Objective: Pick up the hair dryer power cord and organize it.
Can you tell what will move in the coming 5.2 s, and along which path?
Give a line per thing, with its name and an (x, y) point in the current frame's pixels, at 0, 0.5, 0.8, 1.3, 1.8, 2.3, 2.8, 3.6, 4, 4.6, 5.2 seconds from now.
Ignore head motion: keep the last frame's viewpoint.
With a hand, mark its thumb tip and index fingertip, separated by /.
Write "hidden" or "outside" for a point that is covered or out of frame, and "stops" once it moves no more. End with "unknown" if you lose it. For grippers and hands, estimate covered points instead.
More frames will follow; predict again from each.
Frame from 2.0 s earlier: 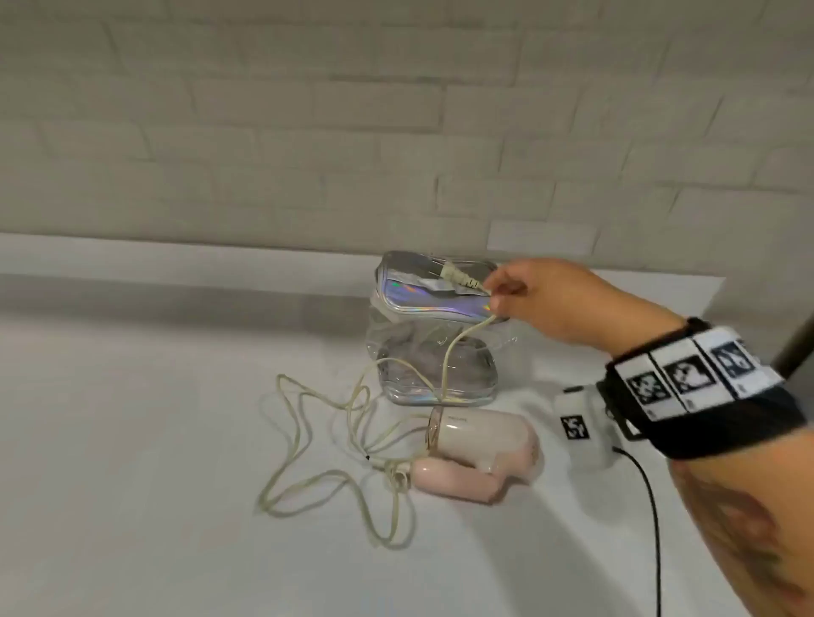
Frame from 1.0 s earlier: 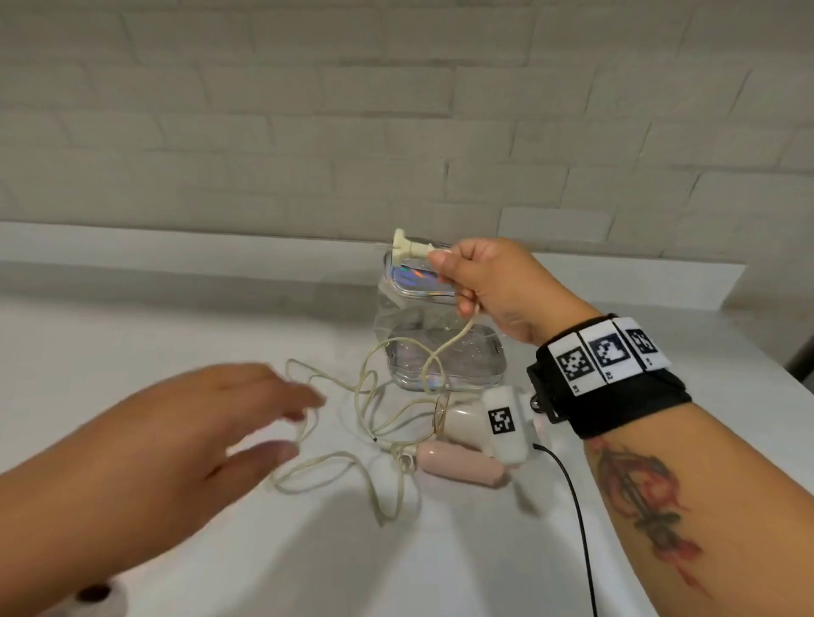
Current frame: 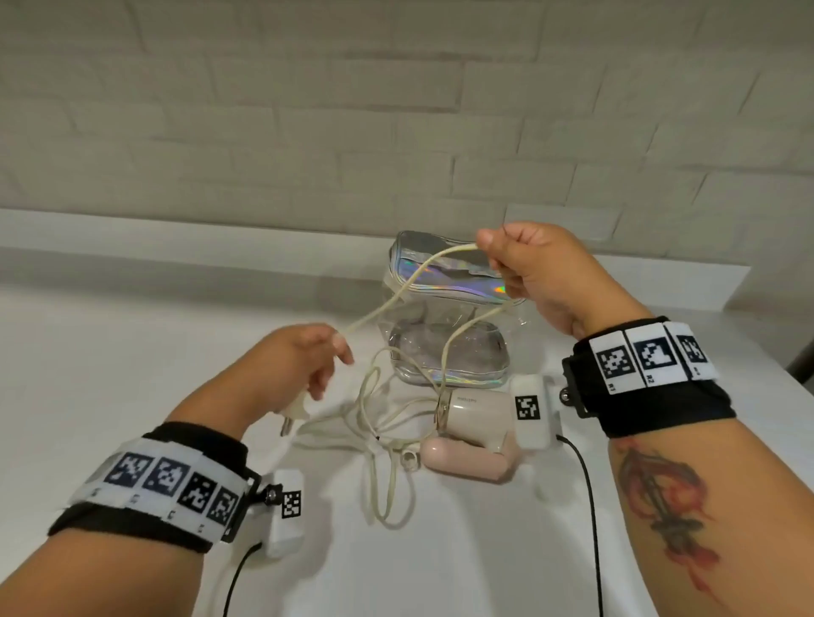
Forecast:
cream power cord with plug: (388, 363) (378, 397) (378, 380) (379, 393) (378, 273) (378, 408) (385, 295) (374, 262) (421, 364) (369, 278) (391, 242)
pink and white hair dryer: (473, 435) (473, 435) (473, 435) (473, 435) (473, 435) (473, 435) (473, 435) (473, 435) (473, 435) (526, 369) (518, 498)
left hand: (342, 341)/(348, 362) (397, 255)/(392, 284) (316, 260)/(318, 289) (424, 278)/(427, 289) (300, 272)/(315, 296) (398, 290)/(406, 306) (326, 320)/(336, 342) (279, 282)/(297, 311) (414, 329)/(417, 316) (302, 308)/(320, 327) (335, 239)/(352, 263)
right hand: (479, 235)/(499, 264) (406, 240)/(442, 276) (483, 233)/(516, 266) (400, 258)/(427, 291) (453, 262)/(491, 291) (378, 274)/(415, 300) (437, 282)/(479, 303) (456, 259)/(482, 287) (397, 318)/(418, 328) (442, 259)/(470, 289) (435, 277)/(461, 303)

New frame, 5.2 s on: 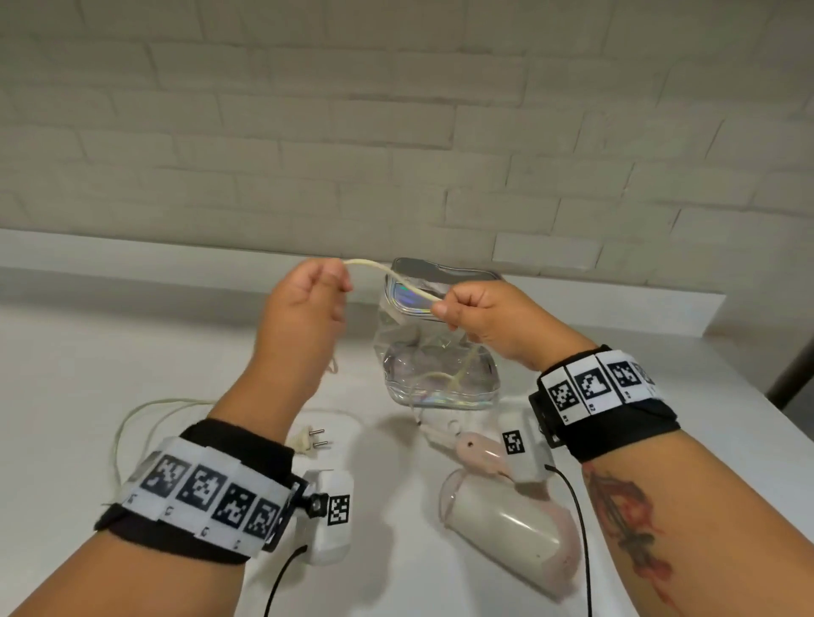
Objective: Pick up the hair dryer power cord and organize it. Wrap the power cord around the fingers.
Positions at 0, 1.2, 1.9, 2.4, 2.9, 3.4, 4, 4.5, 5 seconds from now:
cream power cord with plug: (388, 271) (475, 313) (461, 290) (460, 267) (443, 370) (391, 329) (440, 281) (394, 345) (407, 339)
pink and white hair dryer: (502, 509) (377, 477) (391, 423) (393, 429) (414, 441) (379, 413) (370, 455) (379, 459) (364, 431)
left hand: (336, 268)/(351, 290) (356, 260)/(344, 295) (411, 244)/(401, 285) (443, 281)/(431, 314) (422, 287)/(436, 259) (436, 287)/(394, 208) (453, 363)/(457, 362) (407, 328)/(437, 266) (348, 260)/(315, 247)
right hand: (428, 304)/(452, 328) (554, 268)/(533, 294) (514, 308)/(526, 333) (465, 265)/(448, 278) (421, 363)/(421, 363) (427, 371)/(447, 383) (482, 226)/(477, 245) (400, 390)/(384, 392) (449, 347)/(439, 364)

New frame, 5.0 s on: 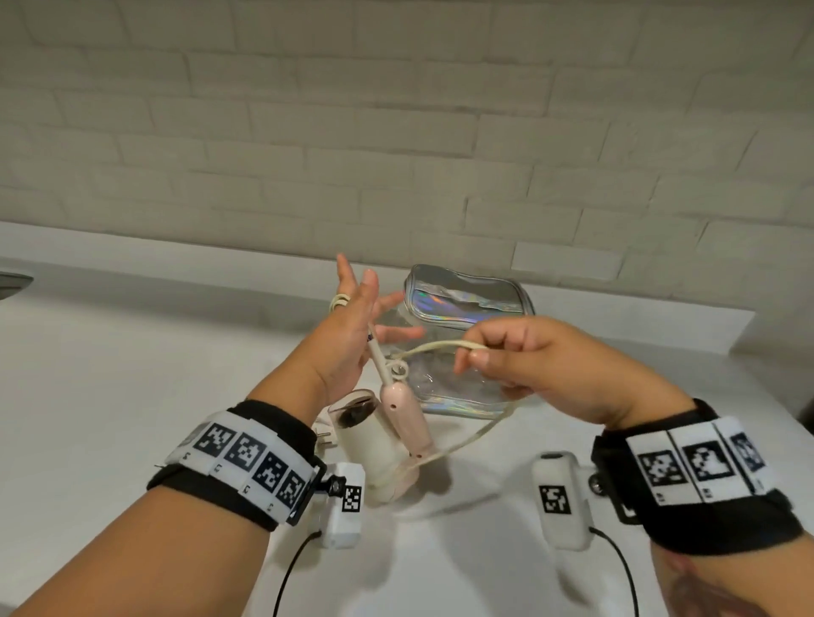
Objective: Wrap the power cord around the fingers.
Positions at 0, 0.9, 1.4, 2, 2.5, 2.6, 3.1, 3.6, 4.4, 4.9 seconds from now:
cream power cord with plug: (426, 346) (396, 327) (389, 327) (431, 352) (420, 330) (411, 318) (412, 337) (428, 331) (346, 266) (381, 306)
pink and white hair dryer: (385, 436) (402, 464) (362, 397) (369, 408) (386, 458) (390, 463) (390, 422) (394, 428) (358, 383) (390, 416)
left hand: (370, 266)/(337, 252) (392, 244)/(466, 253) (329, 228)/(369, 217) (372, 263)/(391, 254) (466, 363)/(472, 404) (458, 328)/(494, 360) (416, 277)/(423, 249) (428, 278)/(477, 329) (343, 190)/(347, 167) (396, 270)/(408, 238)
right hand: (468, 355)/(458, 372) (415, 325)/(402, 332) (470, 360)/(466, 377) (519, 336)/(514, 361) (443, 253)/(442, 278) (423, 283)/(422, 310) (433, 366)/(436, 373) (444, 332)/(439, 349) (401, 367)/(401, 382) (424, 322)/(417, 342)

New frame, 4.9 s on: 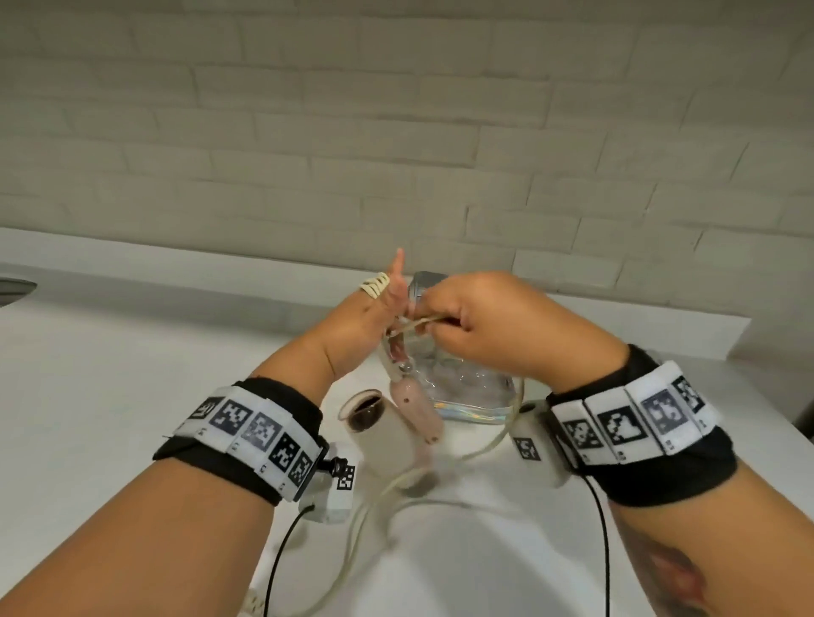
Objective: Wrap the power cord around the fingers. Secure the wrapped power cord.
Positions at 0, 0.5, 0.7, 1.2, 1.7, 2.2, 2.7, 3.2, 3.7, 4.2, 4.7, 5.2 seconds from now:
cream power cord with plug: (388, 312) (381, 315) (375, 293) (366, 295) (401, 313) (366, 291) (418, 329) (418, 325) (413, 351) (401, 340) (412, 346) (423, 332)
pink and white hair dryer: (397, 420) (358, 427) (392, 438) (360, 392) (373, 473) (369, 442) (379, 444) (377, 442) (372, 440) (371, 433) (374, 435) (395, 438)
left hand: (405, 278)/(413, 246) (421, 294)/(470, 314) (393, 244)/(432, 221) (389, 266)/(385, 243) (432, 334)/(462, 341) (402, 286)/(402, 260) (442, 376)/(434, 381) (448, 359)/(433, 356) (408, 303)/(403, 332) (404, 311)/(400, 316) (417, 313)/(413, 330) (410, 315)/(406, 316)
right hand: (430, 328)/(424, 347) (411, 276)/(406, 292) (381, 336)/(363, 339) (417, 359)/(415, 363) (423, 276)/(421, 286) (404, 381)/(393, 388) (441, 328)/(396, 297) (439, 319)/(420, 319) (441, 318)/(441, 352) (424, 334)/(419, 333) (433, 341)/(420, 333) (453, 310)/(427, 314)

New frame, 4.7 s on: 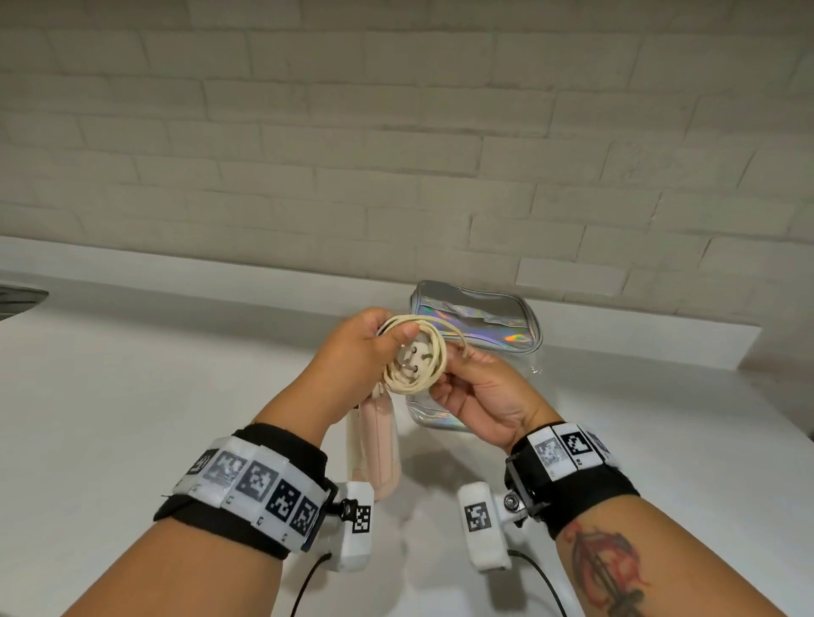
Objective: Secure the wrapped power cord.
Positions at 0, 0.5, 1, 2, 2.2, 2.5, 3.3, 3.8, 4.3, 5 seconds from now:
cream power cord with plug: (413, 355) (424, 342) (419, 344) (445, 386) (433, 388) (427, 380) (431, 380) (433, 362) (428, 357) (410, 349)
pink and white hair dryer: (375, 445) (397, 446) (384, 441) (387, 473) (385, 470) (383, 462) (383, 462) (389, 450) (384, 446) (383, 454)
left hand: (418, 322)/(414, 339) (412, 324)/(408, 325) (414, 325)/(420, 313) (446, 367)/(441, 384) (436, 359)/(435, 382) (430, 353)/(429, 367) (429, 352)/(429, 368) (431, 323)/(451, 344) (415, 332)/(424, 341) (402, 328)/(407, 333)
right hand: (435, 350)/(421, 342) (455, 320)/(429, 323) (440, 350)/(421, 342) (542, 257)/(525, 268) (438, 362)/(430, 370) (444, 381)/(427, 380) (445, 385)/(424, 376) (425, 374)/(419, 348) (434, 379)/(422, 345) (405, 343)/(411, 304)

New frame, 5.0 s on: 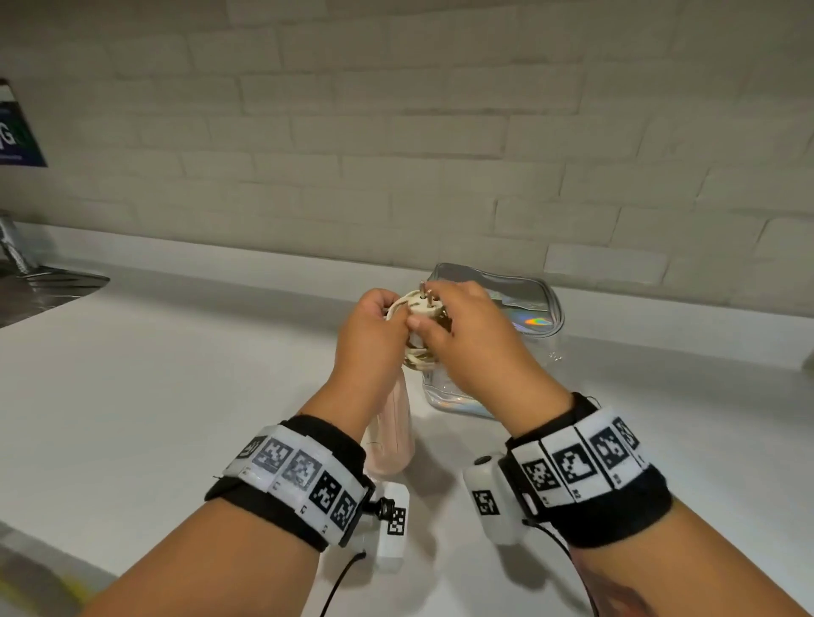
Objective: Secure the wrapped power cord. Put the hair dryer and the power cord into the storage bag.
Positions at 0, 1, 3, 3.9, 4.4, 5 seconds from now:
cream power cord with plug: (417, 324) (372, 331) (533, 273) hidden hidden hidden
pink and white hair dryer: (390, 430) (375, 408) hidden (439, 345) stops
clear storage bag with holographic lid: (499, 333) (499, 333) (493, 322) (469, 322) (477, 352) (472, 394)
left hand: (410, 303)/(414, 308) (378, 322)/(383, 322) (510, 291)/(522, 277) (415, 254)/(420, 256) (440, 311)/(452, 307) (519, 312)/(515, 311)
right hand: (411, 317)/(420, 280) (438, 347)/(432, 340) (528, 256)/(536, 262) (444, 329)/(446, 294) (554, 301)/(563, 290) (535, 315)/(537, 298)

